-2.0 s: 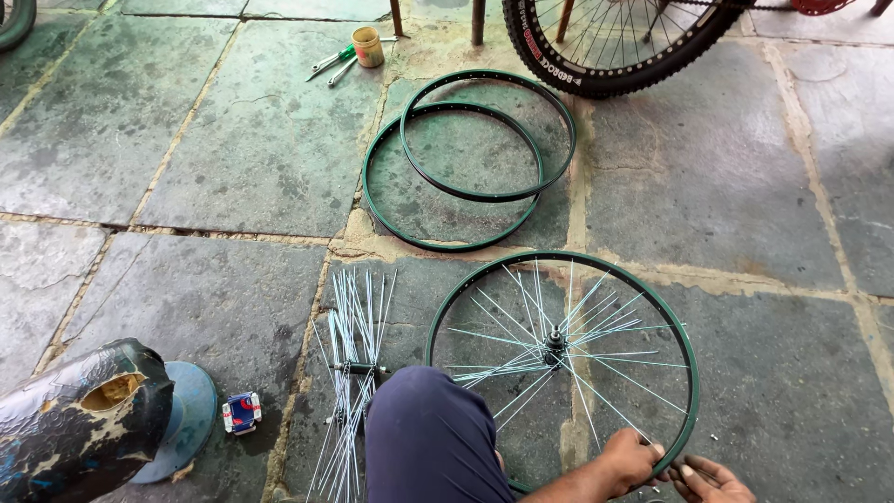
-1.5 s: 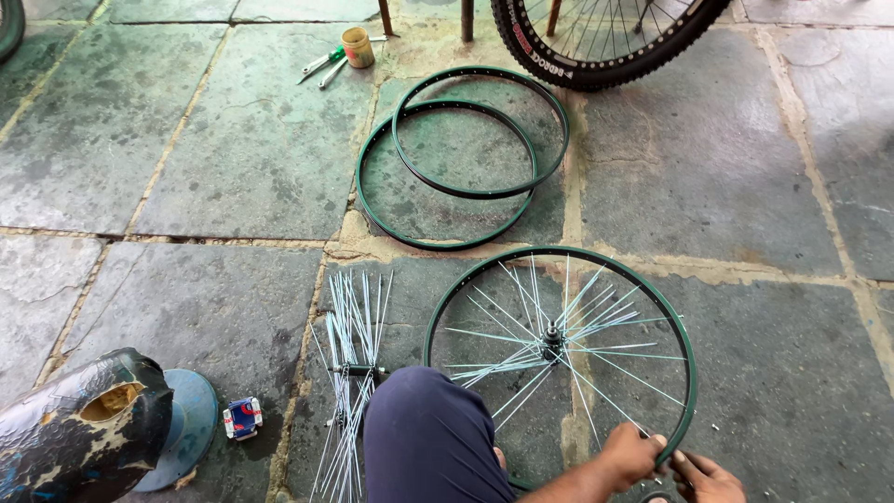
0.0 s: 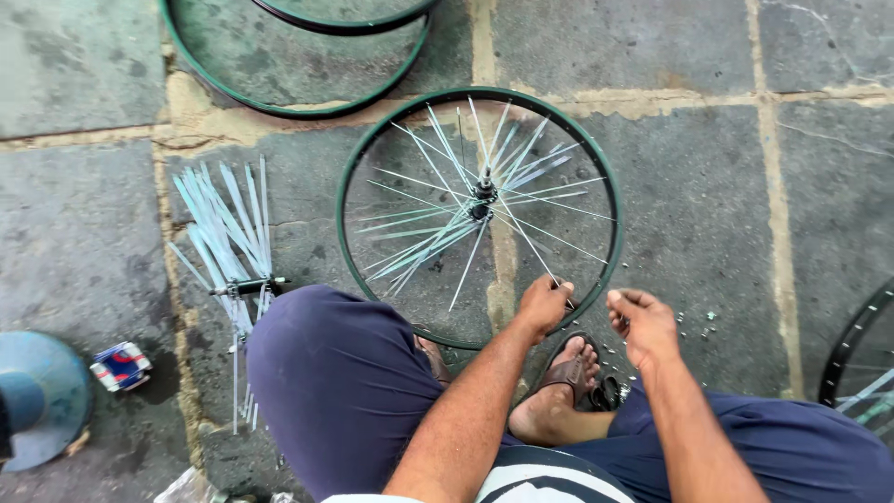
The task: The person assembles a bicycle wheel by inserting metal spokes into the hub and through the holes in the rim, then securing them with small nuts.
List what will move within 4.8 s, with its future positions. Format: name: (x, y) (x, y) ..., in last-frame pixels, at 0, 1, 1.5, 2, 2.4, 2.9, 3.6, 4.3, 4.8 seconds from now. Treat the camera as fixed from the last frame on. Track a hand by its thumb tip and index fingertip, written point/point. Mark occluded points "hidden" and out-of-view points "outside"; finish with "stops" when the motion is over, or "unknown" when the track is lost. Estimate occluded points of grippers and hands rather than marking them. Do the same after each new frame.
partly laced bicycle wheel with dark green rim: (479, 217) (478, 210) (484, 221) (469, 220) (469, 212) (469, 215) (463, 209) (465, 207) (465, 202)
left hand: (569, 285)/(566, 291) (579, 287)/(564, 291) (589, 303)/(577, 303) (558, 292)/(541, 296) (552, 286)/(535, 272) (558, 288)/(539, 267) (554, 286)/(534, 266) (554, 282)/(528, 259) (556, 279)/(532, 259)
right hand: (614, 294)/(615, 294) (592, 315)/(591, 309) (595, 322)/(597, 316) unknown

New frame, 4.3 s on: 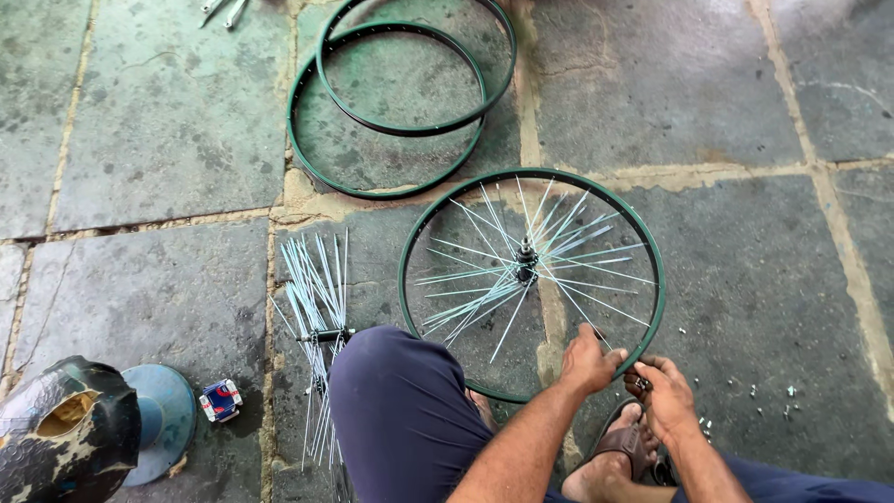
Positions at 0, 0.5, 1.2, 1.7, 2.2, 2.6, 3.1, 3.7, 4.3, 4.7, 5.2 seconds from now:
partly laced bicycle wheel with dark green rim: (531, 284) (530, 279) (537, 283) (532, 287) (534, 288) (531, 288) (534, 289) (536, 302) (537, 295) (549, 288) (552, 276)
left hand: (622, 355)/(594, 332) (622, 351)/(598, 332) (631, 358)/(600, 340) (512, 282)/(503, 270) (510, 302)/(507, 306) (498, 290)/(494, 293) (507, 293)/(502, 292) (541, 332)/(538, 332) (600, 371)/(595, 376) (641, 359)/(639, 362) (661, 340)/(659, 349)
right hand: (642, 365)/(641, 359) (643, 363)/(644, 358) (653, 358)/(650, 359) (630, 358)/(635, 363) (629, 357)/(634, 362) (628, 360)/(631, 363) (625, 361)/(628, 365) (638, 356)/(642, 352) (657, 336)/(656, 334) (708, 357)/(708, 345) (712, 367)/(707, 355)

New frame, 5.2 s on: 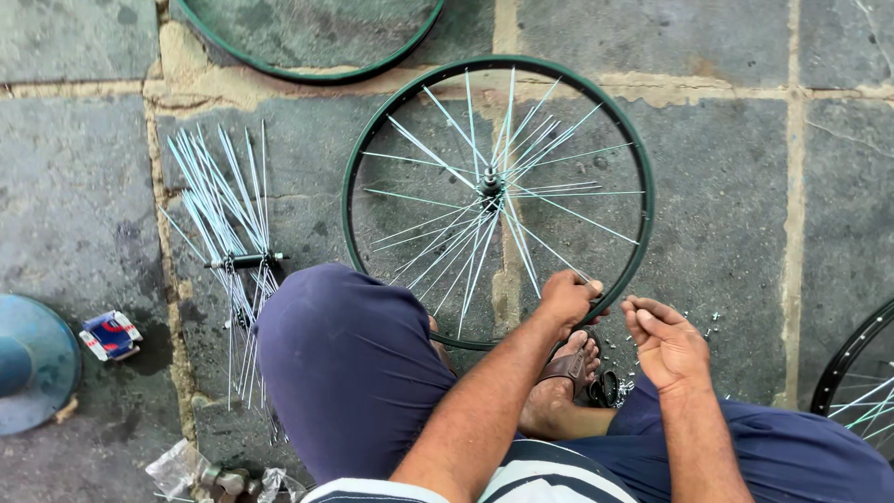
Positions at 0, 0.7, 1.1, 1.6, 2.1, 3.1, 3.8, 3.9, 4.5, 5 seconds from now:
partly laced bicycle wheel with dark green rim: (497, 200) (496, 197) (496, 198) (496, 202) (493, 199) (486, 199) (484, 198) (486, 197) (484, 192) (476, 187)
left hand: (600, 283)/(595, 290) (601, 273)/(595, 277) (603, 275)/(598, 281) (605, 274)/(602, 286) (601, 272)/(599, 285) (595, 268)/(590, 270) (585, 266)/(567, 267) stops
right hand: (643, 315)/(641, 302) (655, 300)/(652, 302) (642, 311)/(639, 304) (625, 304)/(628, 293) (617, 300)/(619, 291) (611, 291)/(608, 279) (608, 289)/(606, 278) (607, 290)/(605, 279) (605, 284)/(604, 275) (595, 284)/(596, 274)

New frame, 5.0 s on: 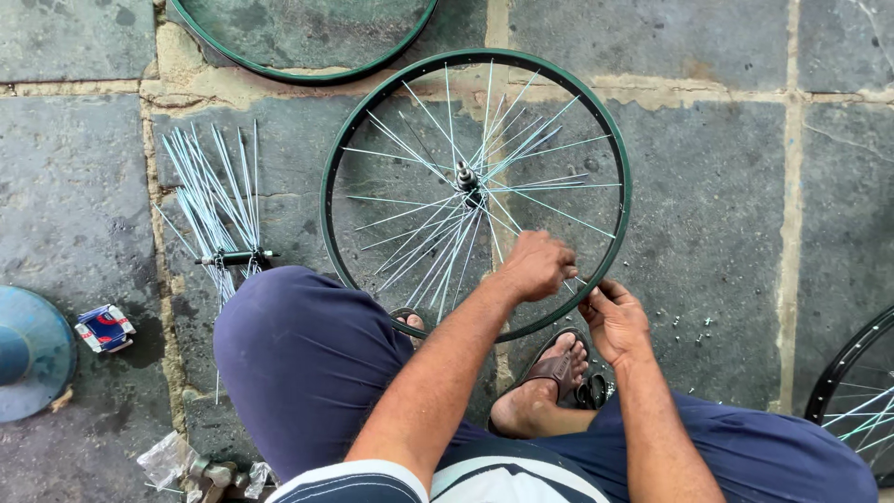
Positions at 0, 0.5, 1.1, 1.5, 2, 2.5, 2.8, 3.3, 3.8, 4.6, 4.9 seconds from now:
partly laced bicycle wheel with dark green rim: (475, 193) (475, 204) (473, 204) (470, 205) (474, 206) (468, 210) (466, 217) (462, 224) (461, 223) (461, 219) (472, 236)
handful of small metal spoke nuts: hidden hidden hidden hidden (599, 310) hidden hidden hidden (571, 308) stops
left hand: (576, 274)/(567, 270) (582, 286)/(580, 278) (579, 294)/(578, 285) (579, 287)/(576, 284) (583, 293)/(578, 284) (568, 289)/(566, 280) (563, 293)/(560, 284) (560, 291)/(556, 282) (560, 289)/(555, 284) (363, 28)/(367, 33) (339, 142)/(324, 116)
right hand: (594, 292)/(596, 282) (598, 297)/(600, 289) (588, 298)/(591, 288) (586, 299)/(589, 288) (605, 297)/(606, 291) (586, 290)/(588, 284) (579, 288)/(580, 285) (574, 284)/(572, 282) (573, 284)/(572, 281) (570, 280)/(570, 279) (566, 284)/(557, 303)

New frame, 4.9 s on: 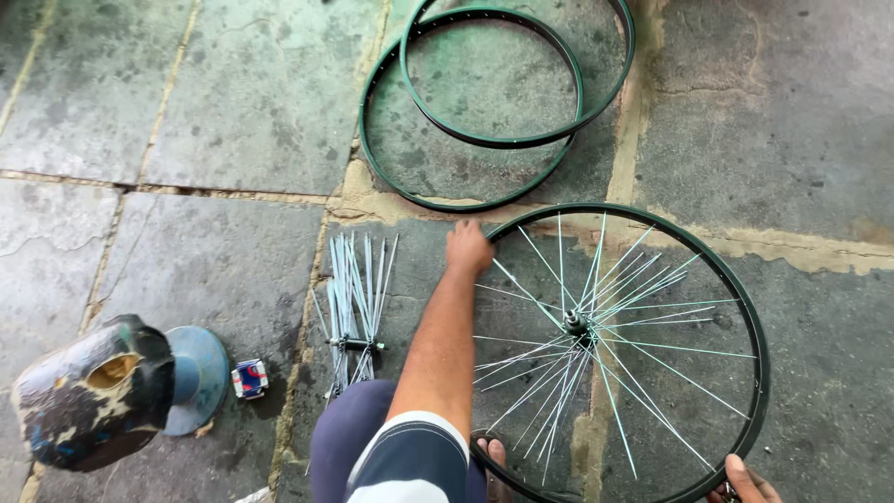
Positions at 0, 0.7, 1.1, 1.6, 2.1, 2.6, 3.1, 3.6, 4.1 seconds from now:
partly laced bicycle wheel with dark green rim: (603, 352) (609, 346) (607, 337) (596, 340) (604, 347) (603, 348) (598, 337) (626, 346) (627, 331)
handful of small metal spoke nuts: (726, 469) (728, 481) (730, 488) (730, 491) outside (743, 502) hidden hidden hidden
left hand: (485, 241)/(476, 218) (473, 255)/(471, 245) (467, 195)/(462, 195) (689, 405)/(634, 386) (664, 431)/(634, 395) (680, 425)/(653, 404) (693, 438)/(684, 430) (713, 471)/(707, 474) (756, 460)/(750, 468)
right hand: (725, 439)/(711, 459) (753, 453)/(749, 464) (742, 452)/(732, 456) (778, 465)/(723, 459) (793, 473)/(738, 471) (782, 469)/(736, 473) (752, 457)/(738, 466) (802, 475)/(794, 474) outside

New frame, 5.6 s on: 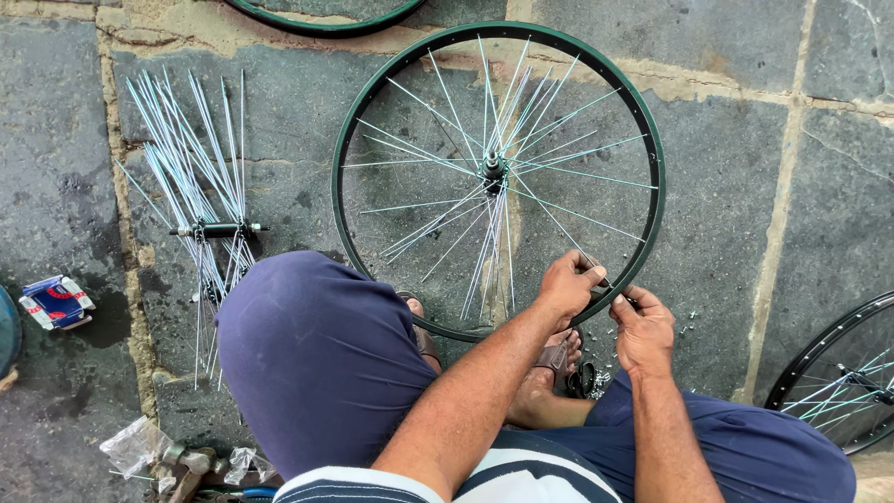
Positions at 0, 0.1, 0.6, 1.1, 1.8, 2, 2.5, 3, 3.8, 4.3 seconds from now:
partly laced bicycle wheel with dark green rim: (497, 180) (497, 180) (497, 182) (492, 189) (467, 203) (472, 200) (457, 193) (466, 193) (454, 202) (454, 218)
left hand: (602, 271)/(594, 269) (600, 271)/(593, 270) (592, 263)/(588, 259) (572, 253)/(565, 248) (559, 276)/(545, 268) (556, 263)/(553, 259) (569, 277)/(575, 264) (552, 272)/(558, 267) outside (300, 128)/(280, 120)
right hand: (616, 297)/(619, 287) (615, 295)/(618, 286) (613, 296)/(614, 283) (598, 298)/(592, 285) (574, 286)/(579, 274) (581, 282)/(582, 267) (576, 284)/(578, 274) (581, 279)/(577, 272) (560, 260)/(542, 260) (556, 272)/(540, 274)

